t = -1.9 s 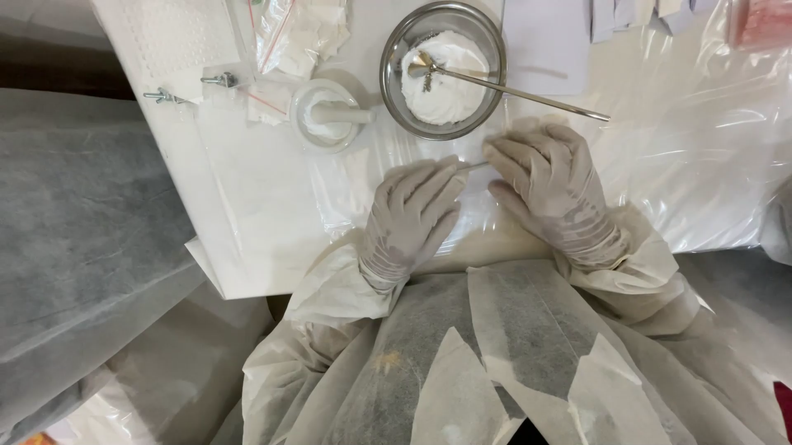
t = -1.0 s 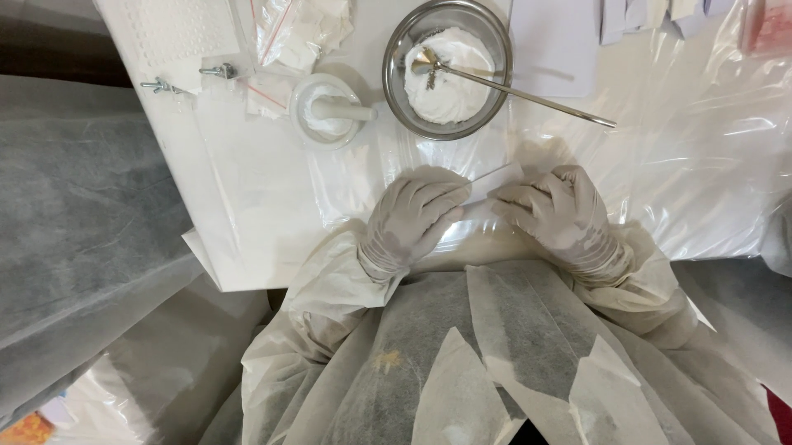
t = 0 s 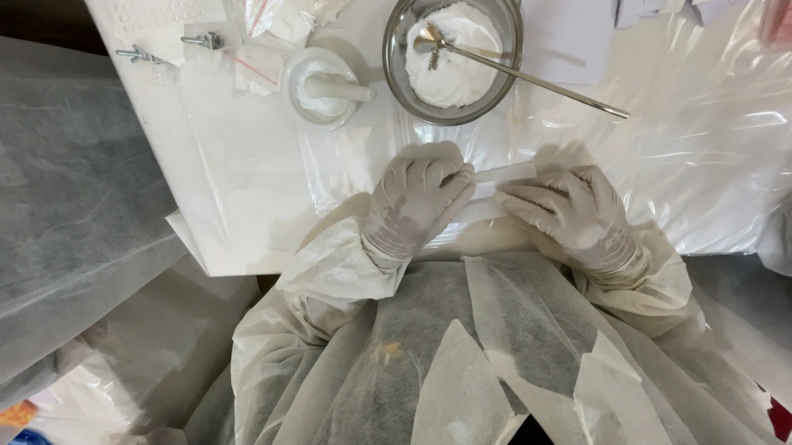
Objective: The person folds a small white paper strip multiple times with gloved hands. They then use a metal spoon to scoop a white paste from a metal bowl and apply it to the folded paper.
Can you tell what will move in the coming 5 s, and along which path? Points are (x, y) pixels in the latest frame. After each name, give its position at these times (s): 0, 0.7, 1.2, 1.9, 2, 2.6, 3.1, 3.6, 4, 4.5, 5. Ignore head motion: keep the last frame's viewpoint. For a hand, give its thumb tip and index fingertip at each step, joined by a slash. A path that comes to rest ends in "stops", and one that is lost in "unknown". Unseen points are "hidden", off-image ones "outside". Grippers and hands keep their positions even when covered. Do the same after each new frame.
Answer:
small white folded paper: (489, 185) (480, 180) (476, 177) (479, 173) (479, 177) (482, 183) (478, 187) (499, 186) (502, 181) (485, 178) (486, 175)
left hand: (474, 177)/(463, 173) (459, 181)/(458, 174) (460, 172)/(459, 169) (477, 183)/(470, 165) (486, 178)/(470, 160) (464, 171)/(474, 175) (440, 185)/(457, 183) (484, 223)/(495, 174) (474, 241)/(491, 179) (467, 207)/(481, 171) (476, 184)/(467, 174)
right hand: (510, 213)/(499, 200) (499, 184)/(513, 161) (482, 179)/(501, 180) (477, 180)/(491, 168) (485, 188)/(490, 177) (470, 225)/(490, 166) (482, 236)/(497, 154) (482, 232)/(509, 150) (539, 194)/(547, 158) (488, 178)/(496, 164) (493, 181)/(501, 167)

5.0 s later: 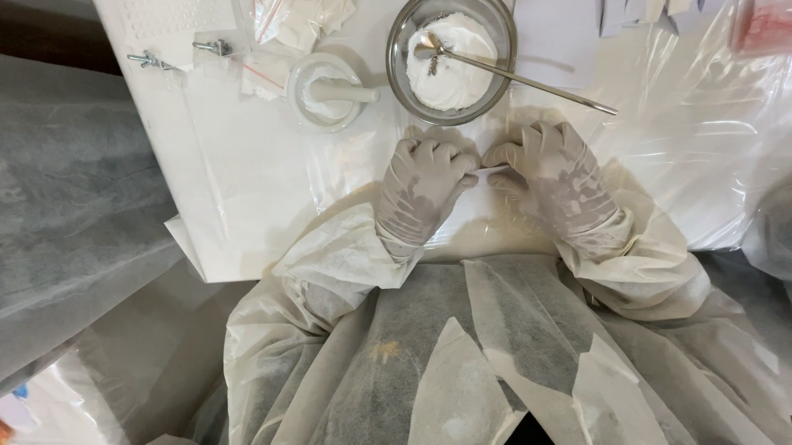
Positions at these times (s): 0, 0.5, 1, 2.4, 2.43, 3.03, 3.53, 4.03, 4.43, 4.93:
small white folded paper: (486, 172) (484, 171) (481, 172) (477, 186) (477, 185) (483, 181) (469, 182) (478, 184) (473, 180) (466, 192)
left hand: (477, 181)/(468, 170) (480, 179)/(463, 169) (458, 169)/(440, 177) (457, 186)/(448, 180) (457, 187)/(450, 181) (447, 179)/(449, 185) (447, 181)/(455, 183) (451, 204)/(451, 183) (464, 189)/(454, 177) (468, 190)/(458, 189)
right hand: (494, 177)/(501, 163) (498, 178)/(509, 166) (508, 172)/(514, 167) (509, 183)/(524, 181) (510, 182)/(525, 180) (528, 181)/(526, 174) (478, 241)/(473, 171) (513, 204)/(516, 169) (476, 187)/(490, 172) (465, 194)/(478, 184)

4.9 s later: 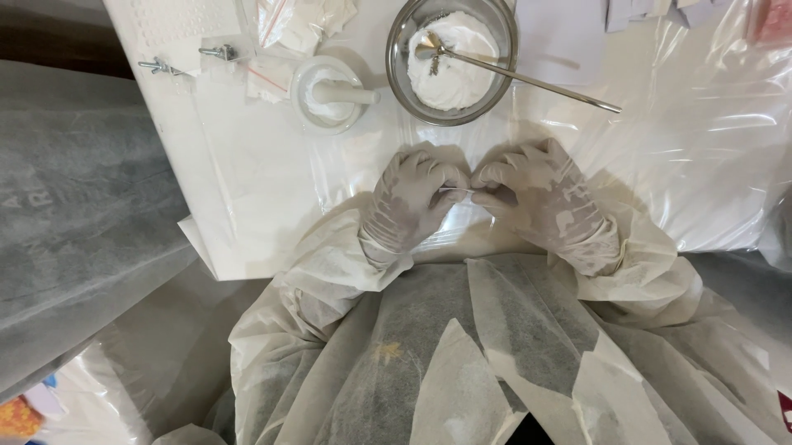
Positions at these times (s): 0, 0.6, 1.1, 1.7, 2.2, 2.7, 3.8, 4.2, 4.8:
small white folded paper: (469, 192) (490, 181) (491, 191) (497, 196) (504, 194) (522, 186) (521, 151) (528, 156) (519, 147)
left hand: (470, 190)/(461, 188) (485, 168)/(474, 174) (482, 161)/(473, 177) (487, 165)/(478, 170) (492, 163)/(485, 151) (489, 169)/(504, 153) (497, 162)/(490, 165) (510, 170)/(497, 165) (491, 152)/(486, 162)
right hand: (469, 193)/(481, 182) (484, 180)/(487, 180) (496, 169)/(490, 174) (509, 192)/(492, 178) (505, 179)/(499, 168) (518, 180)/(511, 162) (491, 160)/(502, 152) (500, 166)/(513, 158) (487, 173)/(504, 142)

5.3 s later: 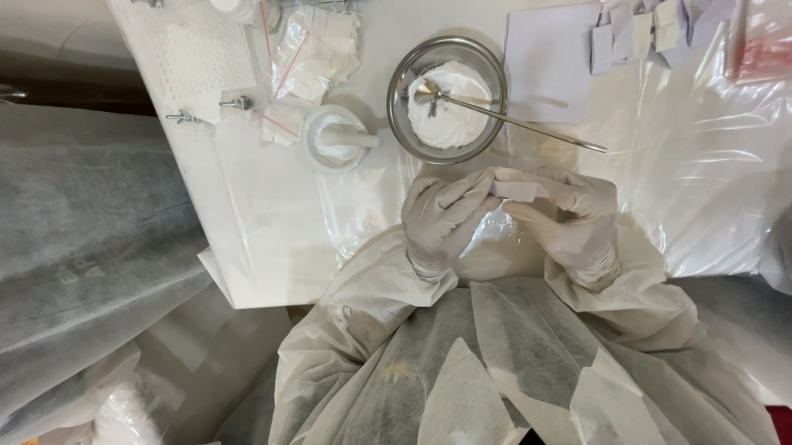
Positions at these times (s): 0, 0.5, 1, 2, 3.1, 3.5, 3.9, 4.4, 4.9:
small white folded paper: (515, 190) (517, 198) (518, 200) (504, 182) (471, 215) (465, 194) (461, 188) (467, 186) (468, 191)
left hand: (497, 198)/(492, 183) (505, 200)/(495, 181) (498, 200)/(497, 187) (500, 199)/(487, 176) (492, 232)/(487, 202) (496, 203)/(481, 184) (480, 186)/(474, 184) (492, 191)/(480, 190) (451, 176)/(458, 193)
right hand: (492, 203)/(505, 178) (496, 211)/(510, 179) (495, 218)/(506, 183) (493, 191)/(497, 189) (493, 214)/(495, 202) (490, 203)/(495, 191) (482, 200)/(487, 191) (490, 201)/(486, 198) (490, 206)/(491, 210)

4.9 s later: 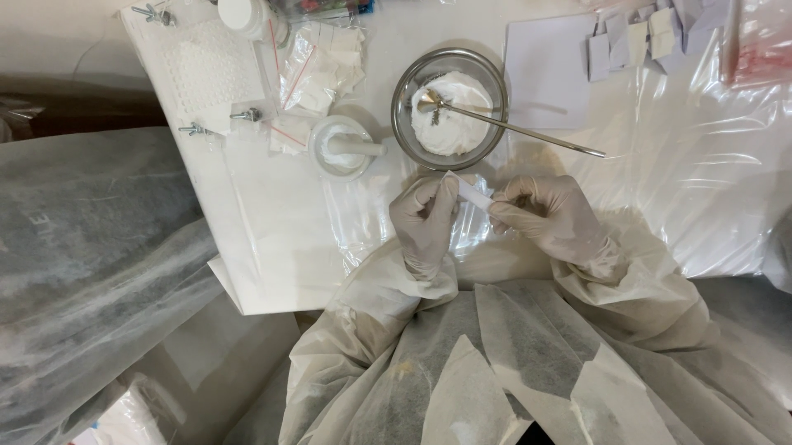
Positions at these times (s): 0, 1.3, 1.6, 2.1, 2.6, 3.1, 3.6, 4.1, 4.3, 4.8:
small white folded paper: (471, 194) (475, 224) (469, 211) (463, 187) (466, 180) (474, 174) (510, 195) (523, 196) (521, 183) (514, 186)
left hand: (455, 179)/(462, 196) (495, 240)/(496, 209) (490, 221)/(485, 189) (474, 186)/(464, 190) (481, 184)/(473, 190) (484, 193)/(476, 188) (493, 208)/(494, 200) (495, 212)/(490, 196) (495, 202)/(487, 185) (499, 199)/(492, 187)
right hand: (494, 208)/(495, 212) (493, 221)/(491, 222) (489, 211)/(488, 209) (485, 202)/(488, 199) (484, 199)/(490, 203) (495, 191)/(500, 193) (496, 212)/(500, 195) (492, 216)/(498, 202) (497, 191)/(500, 185) (506, 179)/(509, 180)

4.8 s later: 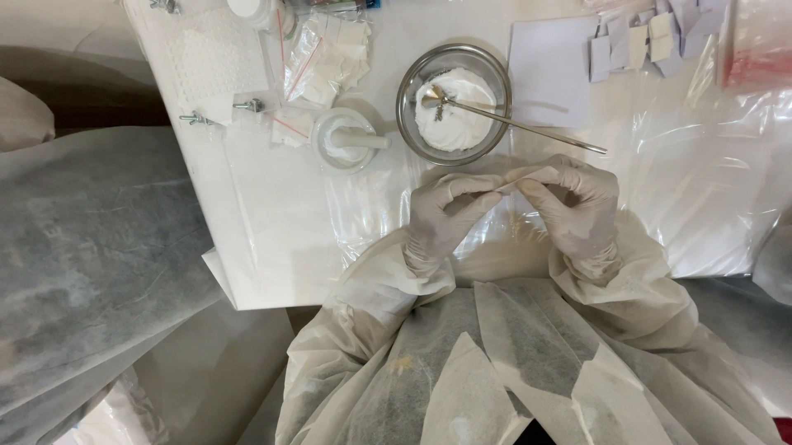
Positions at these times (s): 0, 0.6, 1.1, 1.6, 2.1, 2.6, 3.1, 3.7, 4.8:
small white folded paper: (517, 183) (510, 187) (510, 182) (492, 197) (487, 196) (501, 192) (506, 197) (472, 190) (477, 199)
left hand: (501, 196)/(495, 184) (500, 194)/(497, 186) (493, 190)/(489, 185) (492, 189)/(488, 187) (481, 186)/(484, 182) (494, 198)/(492, 183) (502, 203)/(495, 176) (460, 210)/(458, 194) (466, 202)/(464, 195)
right hand: (510, 175)/(513, 176) (505, 180)/(514, 179) (499, 184)/(512, 172) (503, 192)/(494, 188) (494, 192)/(494, 178) (527, 193)/(521, 170) (508, 192)/(519, 182) (570, 189)/(566, 185) (465, 206)/(462, 188)

